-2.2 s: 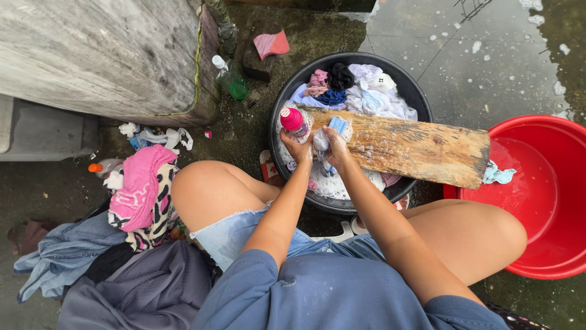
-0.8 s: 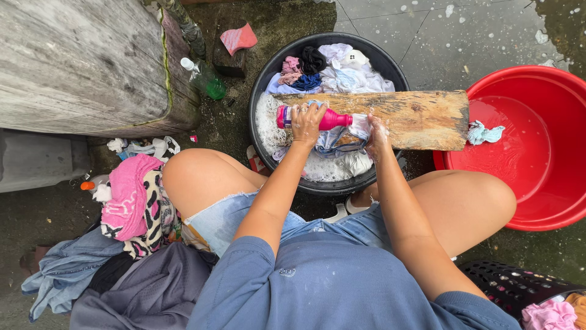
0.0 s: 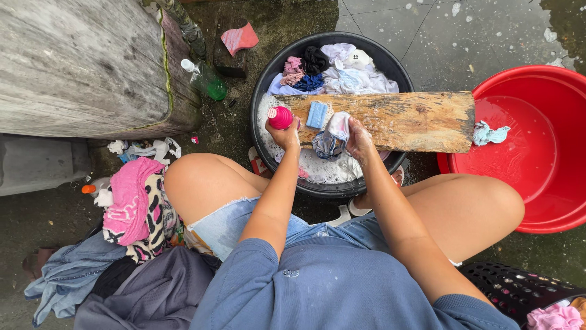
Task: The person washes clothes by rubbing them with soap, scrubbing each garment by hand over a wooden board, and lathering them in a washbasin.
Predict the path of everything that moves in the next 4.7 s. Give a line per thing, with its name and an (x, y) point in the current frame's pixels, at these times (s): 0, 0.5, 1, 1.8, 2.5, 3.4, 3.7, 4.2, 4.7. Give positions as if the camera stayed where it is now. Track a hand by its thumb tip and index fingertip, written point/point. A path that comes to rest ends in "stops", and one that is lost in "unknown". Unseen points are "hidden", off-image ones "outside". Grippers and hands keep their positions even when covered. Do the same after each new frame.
small blue and white striped garment: (333, 135) (322, 141) (324, 140) (346, 140) (345, 132) (323, 160) (323, 169) (330, 123) (341, 130)
left hand: (297, 119)/(271, 117) (353, 117)/(345, 136) (331, 105)/(333, 126) (335, 103)/(334, 115) (343, 119)/(339, 127) (318, 157)/(317, 149) (311, 182)/(314, 172) (331, 99)/(333, 120) (318, 93)/(323, 110)
right hand: (352, 118)/(343, 117) (342, 118)/(338, 117) (339, 115)/(333, 117) (342, 121)/(335, 124) (344, 115)/(340, 120) (325, 156)/(326, 156) (324, 175)/(324, 174) (334, 111)/(328, 122) (331, 112)/(325, 112)

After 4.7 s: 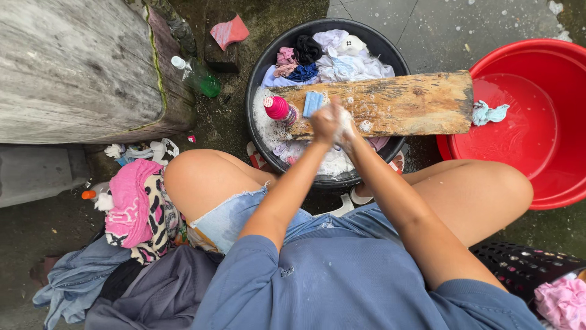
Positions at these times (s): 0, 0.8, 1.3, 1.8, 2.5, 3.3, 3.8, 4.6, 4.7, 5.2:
small blue and white striped garment: (340, 125) (345, 120) (329, 121) (339, 106) (337, 87) (334, 122) (326, 131) (326, 123) (326, 125) (318, 155)
left hand: (314, 88)/(321, 105) (341, 96)/(340, 117) (320, 82)/(322, 102) (339, 93)/(341, 89) (330, 109)/(329, 97) (340, 113)/(337, 113) (311, 112)/(338, 108) (323, 120)/(323, 116) (323, 131)/(314, 116) (310, 151)/(309, 147)
right hand: (329, 106)/(323, 107) (345, 102)/(337, 109) (337, 103)/(333, 104) (357, 82)/(347, 96) (360, 69)/(347, 72) (328, 116)/(325, 113) (321, 120)/(315, 111) (344, 98)/(337, 105) (346, 101)/(340, 104) (318, 152)/(319, 148)

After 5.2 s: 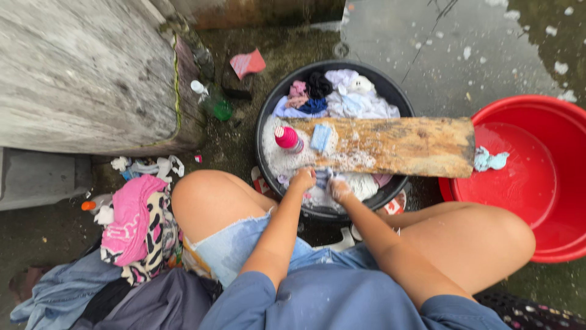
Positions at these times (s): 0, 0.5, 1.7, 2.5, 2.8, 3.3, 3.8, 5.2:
small blue and white striped garment: (322, 183) (325, 171) (326, 154) (324, 161) (336, 147) (339, 170) (337, 171) (327, 141)
left hand: (315, 178)/(314, 174) (328, 151)/(328, 149) (331, 109)/(335, 124) (323, 118)/(332, 138) (320, 135)/(321, 146) (322, 143)/(320, 143) (346, 160)/(350, 154) (325, 140)/(308, 132)
right hand: (323, 180)/(324, 176) (324, 161)/(324, 160) (343, 122)/(334, 132) (339, 134)/(333, 139) (357, 120)/(345, 125) (336, 149)/(329, 152) (323, 150)/(318, 149) (343, 151)/(343, 153)

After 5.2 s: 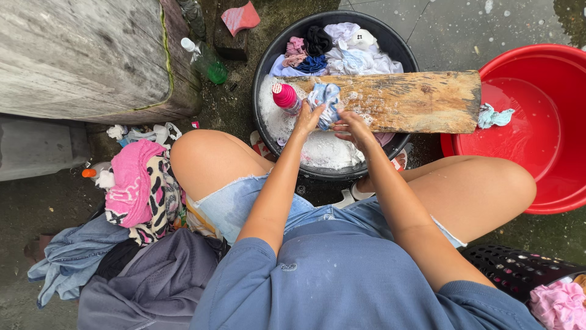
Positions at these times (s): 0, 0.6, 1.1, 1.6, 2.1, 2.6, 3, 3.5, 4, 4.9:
small blue and white striped garment: (326, 104) (326, 107) (326, 113) (328, 116) (323, 125) (335, 126) (327, 135) (319, 154) (330, 123) (327, 99)
left hand: (324, 103)/(306, 96) (316, 108)/(313, 100) (322, 108)/(322, 103) (328, 103)/(330, 102) (325, 99)/(328, 103) (335, 102)/(336, 105) (324, 105)/(325, 112) (320, 163)/(320, 153) (313, 106)/(314, 107) (343, 110)/(339, 109)
right hand: (342, 112)/(343, 115) (343, 108)/(346, 108) (339, 110)/(346, 101) (336, 104)/(331, 102) (329, 120)/(330, 118) (344, 100)/(334, 106) (333, 109)/(324, 116) (324, 167)/(331, 144) (339, 138)/(336, 117) (326, 91)/(324, 86)

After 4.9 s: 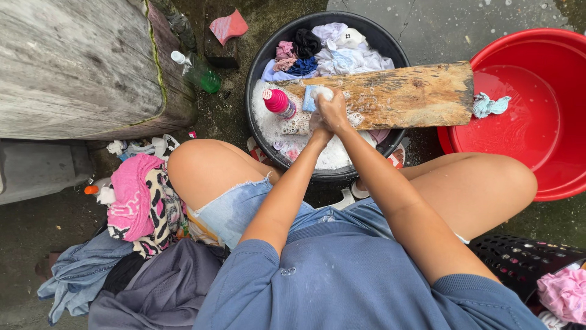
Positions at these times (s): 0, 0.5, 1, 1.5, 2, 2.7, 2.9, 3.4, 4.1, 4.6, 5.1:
small blue and white striped garment: (320, 105) (319, 124) (318, 109) (463, 55) (515, 113) stops
white garment: hidden hidden hidden (365, 144) (346, 152) (328, 116) (337, 110) (326, 113) (335, 128) (333, 108) (338, 108)
left hand: (337, 114)/(334, 114) (322, 127)/(317, 118) (319, 113)/(315, 106) (312, 93)/(321, 80) (323, 135)/(325, 132) (325, 106)/(322, 95) (346, 107)/(338, 100) (329, 93)/(328, 93) (343, 117)/(342, 120) (321, 87)/(328, 94) (327, 107)/(316, 109)
right hand: (319, 97)/(317, 92) (332, 122)/(326, 113) (341, 138)/(336, 134) (338, 137)/(334, 134) (346, 147)/(349, 146) (346, 102)/(347, 87) (348, 106)/(341, 102) (335, 114)/(328, 114) (335, 98)/(328, 103) (332, 110)/(341, 99) (366, 84)/(357, 95)

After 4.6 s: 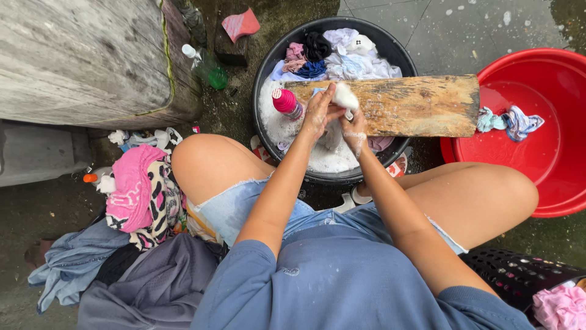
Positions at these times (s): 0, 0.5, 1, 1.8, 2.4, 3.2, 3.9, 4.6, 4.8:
white garment: (341, 108) (346, 108) (331, 118) (341, 111) (351, 98) (339, 101) (346, 120) (346, 115) (342, 109)
left hand: (331, 86)/(336, 94) (336, 107)/(324, 108) (338, 94)/(331, 101) (333, 107)/(333, 87) (355, 86)/(352, 88) (326, 82)/(331, 77) (340, 112)/(340, 98) (309, 119)/(315, 111) (321, 98)/(336, 95)
right hand: (339, 110)/(348, 100) (376, 85)/(366, 97) (350, 102)/(337, 101) (345, 104)/(340, 99) (352, 93)/(344, 97) (346, 113)/(354, 105) (342, 112)/(349, 115) (378, 84)/(363, 90) (349, 100)/(353, 93)

